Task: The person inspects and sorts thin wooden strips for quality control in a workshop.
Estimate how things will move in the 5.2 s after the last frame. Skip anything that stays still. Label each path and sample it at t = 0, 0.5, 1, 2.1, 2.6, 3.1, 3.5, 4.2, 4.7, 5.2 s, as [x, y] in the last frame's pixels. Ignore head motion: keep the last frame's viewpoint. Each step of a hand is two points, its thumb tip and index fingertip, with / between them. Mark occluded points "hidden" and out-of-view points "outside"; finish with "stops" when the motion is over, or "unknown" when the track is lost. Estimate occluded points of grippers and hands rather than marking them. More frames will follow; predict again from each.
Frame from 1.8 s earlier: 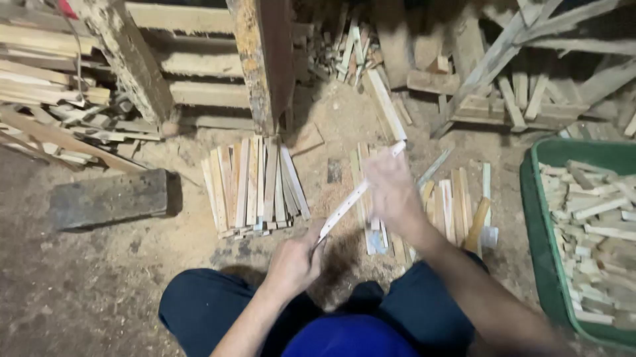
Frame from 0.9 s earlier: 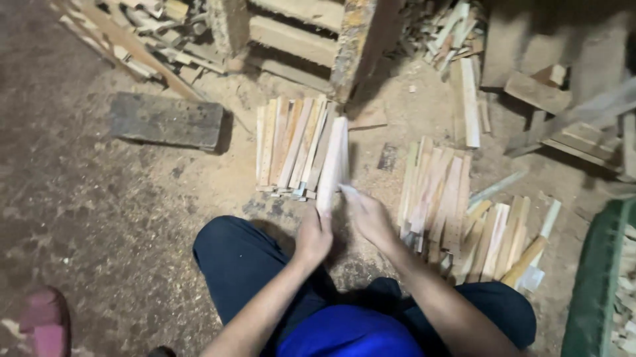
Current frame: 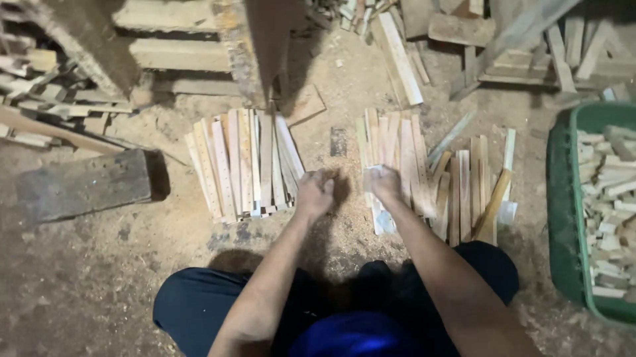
pink-streaked wooden strip with holes: hidden [373, 143] [351, 139] [360, 179] [361, 182] [368, 197] [368, 198] [371, 197] [368, 193] [370, 185]
small piece of sandpaper: [372, 178] [375, 176] [356, 202] hidden hidden hidden hidden hidden hidden hidden
left hand: [332, 184]/[326, 175] [348, 181]/[342, 176] [347, 172]/[350, 173] [351, 246]/[354, 223] [345, 261]/[351, 235] [349, 270]/[351, 253] [351, 269]/[357, 247] [352, 271]/[354, 255] [352, 267]/[354, 245] [350, 262]/[355, 228]
right hand: [372, 174]/[371, 176] [376, 176]/[383, 177] [353, 192]/[353, 194] [383, 198]/[379, 183] [343, 239]/[334, 218] [397, 145]/[388, 119] [393, 146]/[385, 118] [411, 169]/[387, 157] [377, 206]/[361, 186] [363, 197]/[361, 192]

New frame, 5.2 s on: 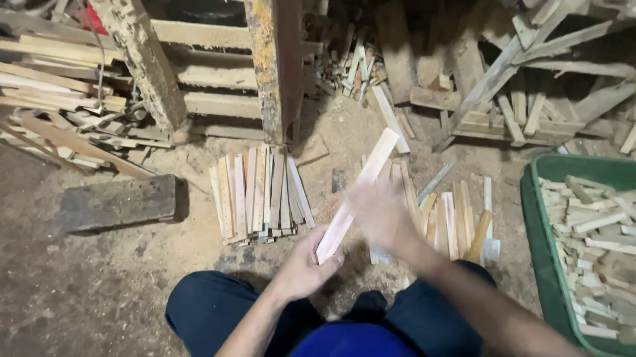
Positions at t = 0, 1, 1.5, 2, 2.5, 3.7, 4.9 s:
pink-streaked wooden strip with holes: [357, 196] [358, 205] [356, 213] [359, 214] [362, 209] [361, 210] [367, 203]
left hand: [336, 262]/[343, 233] [327, 241]/[331, 262] [326, 246]/[331, 270] [337, 250]/[345, 263] [343, 260]/[352, 242] [334, 256]/[338, 248] [333, 260]/[335, 235]
right hand: [351, 208]/[349, 204] [347, 226]/[348, 229] [369, 204]/[351, 190] [388, 164]/[373, 164] [387, 166]/[377, 147] [397, 176]/[382, 158] [342, 245]/[327, 239]

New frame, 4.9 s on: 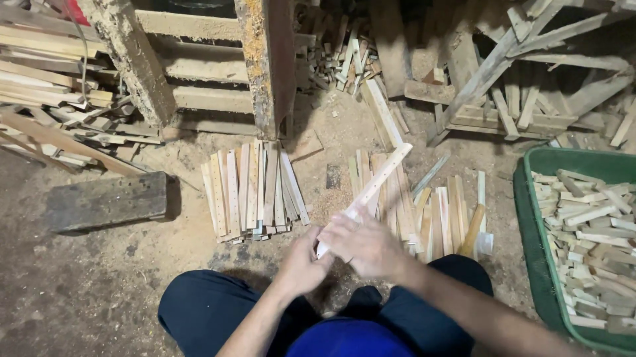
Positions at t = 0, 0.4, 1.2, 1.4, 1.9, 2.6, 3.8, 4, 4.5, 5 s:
pink-streaked wooden strip with holes: [364, 199] [361, 203] [361, 208] [359, 207] [363, 209] [363, 213] [359, 200] [365, 196] [358, 197] [357, 199]
left hand: [330, 257]/[331, 232] [332, 250]/[333, 242] [332, 257]/[328, 252] [334, 255]/[328, 247] [334, 257]/[328, 252] [332, 258]/[328, 254] [337, 247]/[327, 241] [334, 246]/[325, 238] [320, 238]/[315, 238] [315, 231]/[313, 236]
right hand: [338, 243]/[323, 236] [366, 196]/[360, 186] [390, 188]/[376, 171] [348, 212]/[345, 201] [347, 238]/[341, 220] [395, 174]/[393, 159] [371, 196]/[367, 177] [338, 235]/[325, 216] [377, 194]/[365, 184] [381, 186]/[369, 171]

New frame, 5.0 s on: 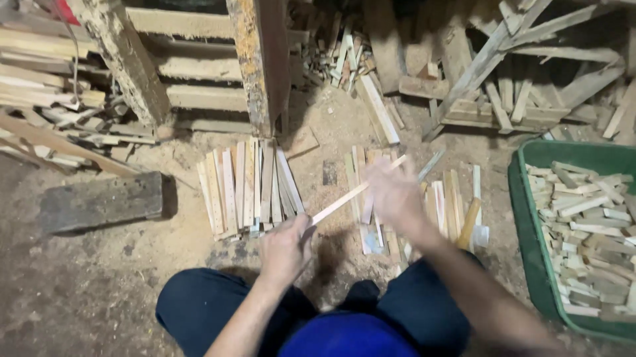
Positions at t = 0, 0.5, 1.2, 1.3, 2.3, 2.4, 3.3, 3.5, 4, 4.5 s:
pink-streaked wooden strip with holes: [351, 195] [317, 165] [310, 197] [333, 203] [358, 197] [356, 200] [359, 203] [359, 198] [357, 192] [358, 201]
small piece of sandpaper: hidden [420, 139] [386, 191] [405, 182] hidden hidden hidden hidden hidden hidden
left hand: [309, 228]/[307, 233] [304, 224]/[304, 214] [270, 198]/[268, 190] [283, 220]/[284, 209] [335, 251]/[337, 250] [335, 251]/[339, 249] [334, 253]/[340, 249] [333, 248]/[340, 238] [343, 249]/[335, 242] [338, 260]/[336, 253]
right hand: [374, 181]/[363, 167] [418, 144]/[415, 131] [385, 176]/[384, 172] [405, 171]/[404, 168] [382, 165]/[373, 154] [385, 157]/[384, 139] [380, 169]/[368, 156] [350, 190]/[348, 176] [333, 233]/[322, 217] [400, 157]/[388, 148]

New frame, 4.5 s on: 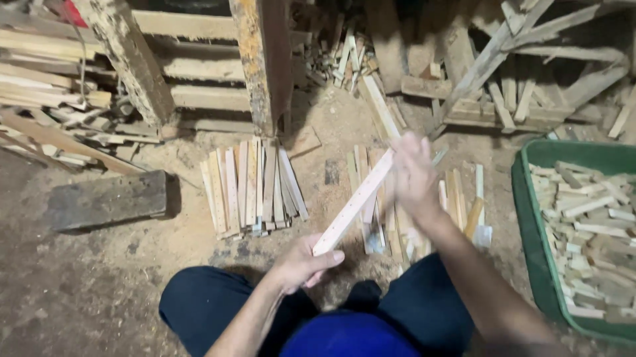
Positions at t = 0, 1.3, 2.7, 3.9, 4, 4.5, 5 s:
left hand: [340, 258]/[338, 251] [330, 257]/[324, 256] [335, 241]/[335, 248] [336, 261]/[335, 259] [339, 260]/[337, 258] [335, 249]/[337, 263] [336, 243]/[336, 255]
right hand: [399, 155]/[388, 146] [358, 197]/[348, 186] [334, 234]/[326, 222] [372, 166]/[358, 152] [384, 150]/[379, 132] [368, 190]/[362, 174] [379, 172]/[373, 159]

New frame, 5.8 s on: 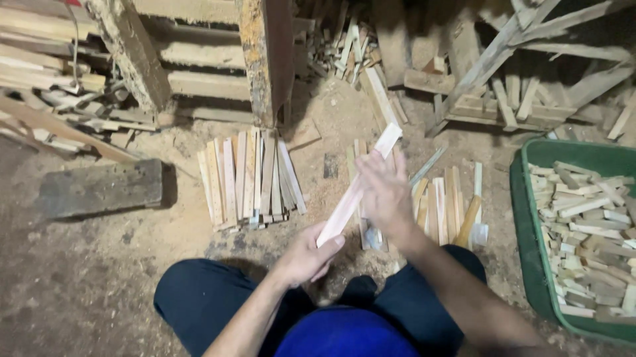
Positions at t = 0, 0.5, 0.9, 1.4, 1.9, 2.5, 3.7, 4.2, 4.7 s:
pink-streaked wooden strip with holes: [358, 187] [358, 188] [358, 197] [364, 181] [372, 187] [375, 181] [344, 190] [356, 204] [359, 191]
left hand: [338, 241]/[345, 229] [324, 223]/[336, 241] [332, 225]/[345, 246] [340, 245]/[347, 216] [343, 239]/[342, 236] [328, 223]/[335, 209] [335, 230]/[342, 220] [341, 242]/[355, 230] [332, 240]/[337, 213]
right hand: [369, 178]/[358, 160] [342, 224]/[333, 208] [361, 204]/[354, 183] [345, 216]/[333, 209] [391, 159]/[390, 143] [363, 193]/[348, 184] [345, 202]/[332, 187] [381, 159]/[378, 139] [383, 180]/[368, 158]

